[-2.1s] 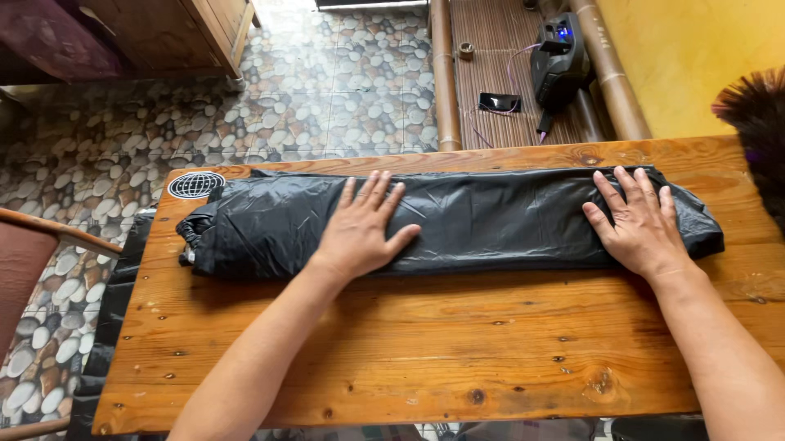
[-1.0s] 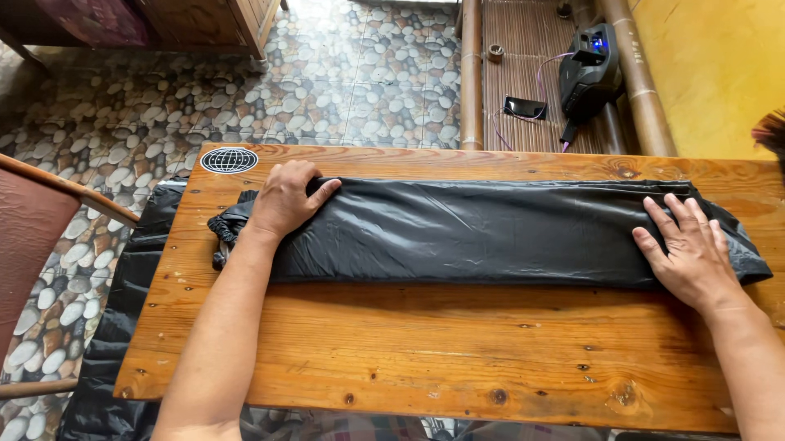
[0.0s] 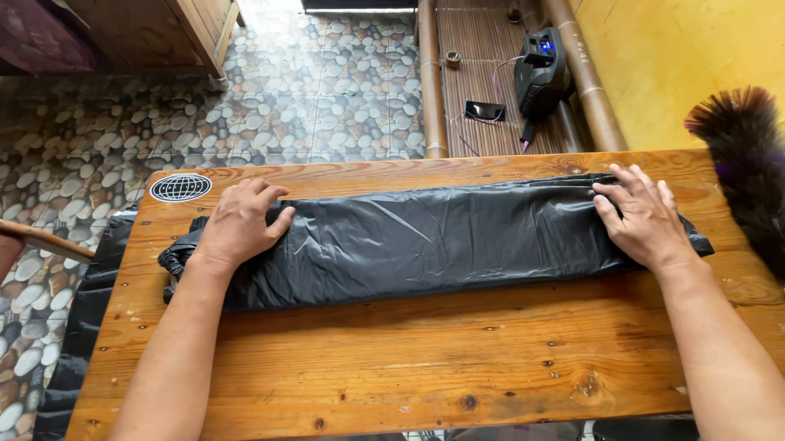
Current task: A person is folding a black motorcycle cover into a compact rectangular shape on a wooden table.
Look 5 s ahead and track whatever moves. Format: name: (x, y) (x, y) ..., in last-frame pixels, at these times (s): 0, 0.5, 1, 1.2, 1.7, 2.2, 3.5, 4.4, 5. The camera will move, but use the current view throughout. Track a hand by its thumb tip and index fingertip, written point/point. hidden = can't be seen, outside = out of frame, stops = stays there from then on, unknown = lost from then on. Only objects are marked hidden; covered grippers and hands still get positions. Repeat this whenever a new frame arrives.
black motorcycle cover: (437, 240) (433, 242) (427, 242) (427, 241) (422, 242) (416, 242) (390, 243) (435, 240) (431, 238)
left hand: (291, 211)/(285, 195) (380, 210)/(355, 199) (364, 201)/(350, 197) (367, 201)/(351, 193) (494, 234)/(491, 198) (494, 238)/(490, 200) (493, 238)/(490, 198) (490, 232)/(481, 193) (295, 236)/(274, 204)
right hand: (598, 201)/(593, 190) (585, 191)/(588, 176) (585, 189)/(587, 173) (583, 189)/(587, 175) (582, 185)/(586, 173) (571, 186)/(580, 160) (705, 185)/(668, 167) (501, 224)/(501, 194) (508, 224)/(506, 193)

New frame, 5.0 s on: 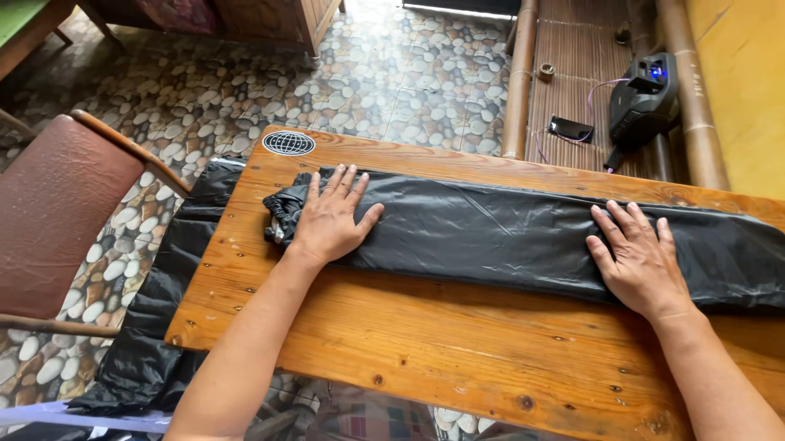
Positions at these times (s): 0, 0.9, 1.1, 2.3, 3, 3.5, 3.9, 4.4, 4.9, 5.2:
black motorcycle cover: (509, 239) (492, 235) (493, 236) (482, 235) (492, 235) (499, 235) (511, 236) (519, 238) (528, 242) (532, 247)
left hand: (381, 208)/(365, 175) (381, 209)/(367, 176) (381, 207)/(368, 178) (282, 234)/(247, 233) (348, 229)/(303, 214) (351, 242)/(321, 208) (351, 251)/(337, 196) (356, 259)/(366, 210) (364, 255)/(376, 214) (371, 216)/(362, 171)
right hand: (591, 242)/(595, 211) (567, 215)/(583, 193) (442, 220)/(447, 191) (362, 222)/(365, 193) (361, 222)/(366, 194) (362, 224)/(364, 192) (361, 233)/(363, 196) (391, 201)/(378, 196) (385, 231)/(378, 200) (385, 231)/(382, 202)

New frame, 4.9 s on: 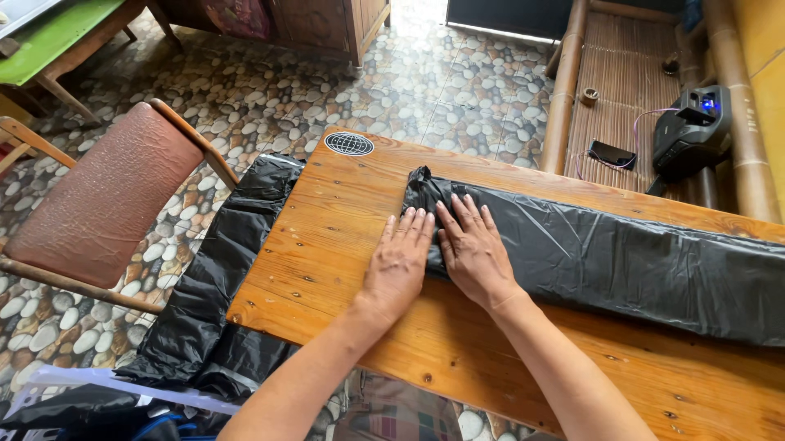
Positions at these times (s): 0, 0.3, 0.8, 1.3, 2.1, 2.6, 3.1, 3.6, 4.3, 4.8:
black motorcycle cover: (586, 257) (592, 262) (594, 258) (597, 261) (603, 262) (620, 268) (630, 269) (637, 270) (651, 272) (656, 273)
left hand: (415, 256)/(431, 217) (431, 218)/(425, 175) (456, 228)/(445, 199) (444, 226)/(447, 188) (425, 229)/(403, 219) (463, 240)/(432, 214) (477, 256)/(452, 211) (473, 264)/(464, 209) (481, 275)/(483, 222) (474, 269)/(492, 229)
right hand: (440, 234)/(436, 204) (439, 234)/(438, 206) (498, 212)/(497, 181) (432, 229)/(445, 200) (438, 232)/(439, 205) (469, 220)/(458, 196) (486, 214)/(476, 192) (483, 218)/(479, 195) (511, 224)/(520, 213) (529, 228)/(545, 208)

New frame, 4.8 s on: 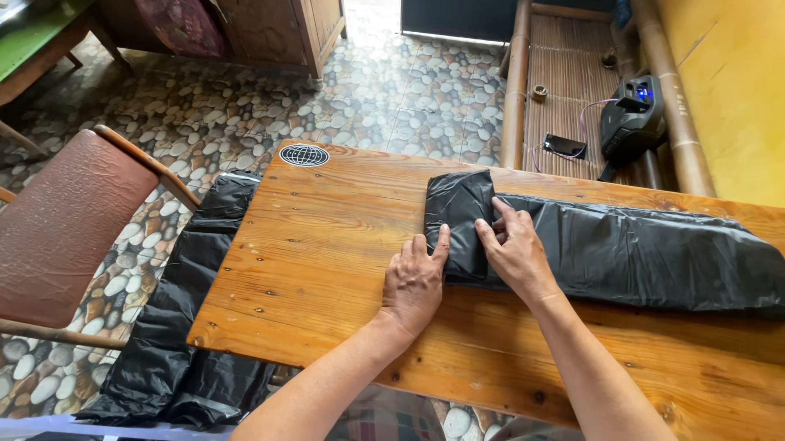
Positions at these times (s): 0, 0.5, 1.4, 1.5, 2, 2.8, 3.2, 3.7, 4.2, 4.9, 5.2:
black motorcycle cover: (596, 252) (603, 252) (614, 251) (612, 249) (608, 249) (608, 250) (608, 251) (608, 251) (595, 250) (590, 250) (597, 248)
left hand: (435, 267)/(447, 227) (457, 275)/(459, 223) (483, 252)/(486, 211) (483, 252)/(487, 210) (485, 249)/(487, 207) (489, 255)/(487, 216) (490, 234)/(487, 216) (501, 236)/(495, 205) (486, 232)/(488, 197) (519, 255)/(515, 212) (517, 257)/(514, 212)
right hand: (480, 223)/(495, 203) (481, 227)/(492, 204) (505, 248)/(505, 215) (494, 263)/(507, 214) (488, 292)/(500, 219) (489, 274)/(493, 222) (486, 276)/(492, 223) (484, 275)/(493, 225) (507, 247)/(509, 214) (680, 201)/(670, 192) (536, 248)/(542, 213)

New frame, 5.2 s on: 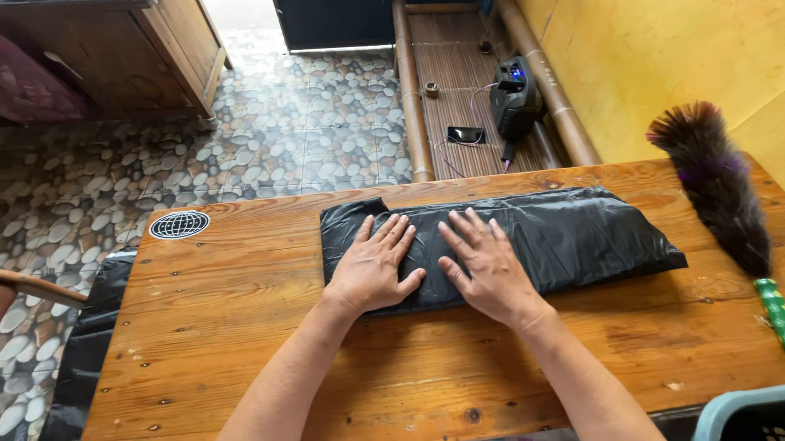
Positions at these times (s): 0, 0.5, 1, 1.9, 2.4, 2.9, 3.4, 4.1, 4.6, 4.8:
black motorcycle cover: (493, 247) (501, 246) (508, 245) (509, 246) (503, 247) (501, 246) (501, 247) (506, 246) (499, 246) (496, 249)
left hand: (424, 276)/(413, 229) (409, 254)/(397, 217) (399, 259)/(394, 250) (373, 313)/(350, 256) (355, 324)/(340, 259) (350, 320)/(350, 265) (368, 282)/(352, 262) (400, 269)/(394, 229) (412, 265)/(401, 221) (419, 266)/(404, 222)
right hand: (439, 263)/(436, 226) (423, 271)/(435, 235) (421, 273)/(417, 251) (391, 293)/(418, 254) (392, 293)/(418, 254) (393, 296)/(417, 255) (396, 293)/(417, 253) (400, 291)/(418, 253) (411, 286)/(416, 251) (469, 248)/(465, 220)

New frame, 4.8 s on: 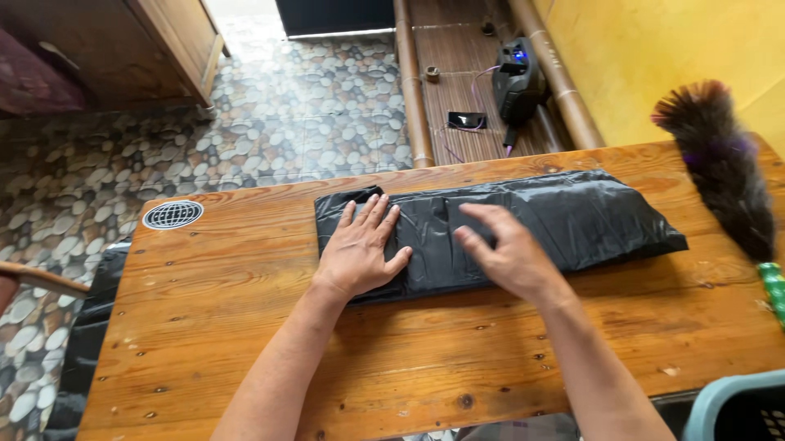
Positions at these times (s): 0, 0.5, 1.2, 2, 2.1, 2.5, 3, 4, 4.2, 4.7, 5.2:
black motorcycle cover: (491, 235) (481, 235) (490, 234) (499, 231) (506, 226) (416, 238) stops
left hand: (412, 254)/(397, 210) (407, 248)/(409, 211) (408, 248)/(405, 210) (408, 250)/(401, 210) (408, 250)/(401, 209) (402, 259)/(399, 213) (389, 254)/(373, 219) (359, 285)/(352, 225) (359, 281)/(353, 224) (377, 293)/(380, 234) (381, 294)/(387, 237)
right hand: (462, 235)/(459, 207) (622, 270)/(625, 268) (566, 242)/(597, 255) (538, 250)/(558, 247) (532, 242)/(561, 232) (495, 281)/(474, 238) (459, 283)/(430, 233) (442, 278)/(400, 235) (440, 276)/(391, 241) (441, 276)/(396, 250) (403, 243)/(397, 202)

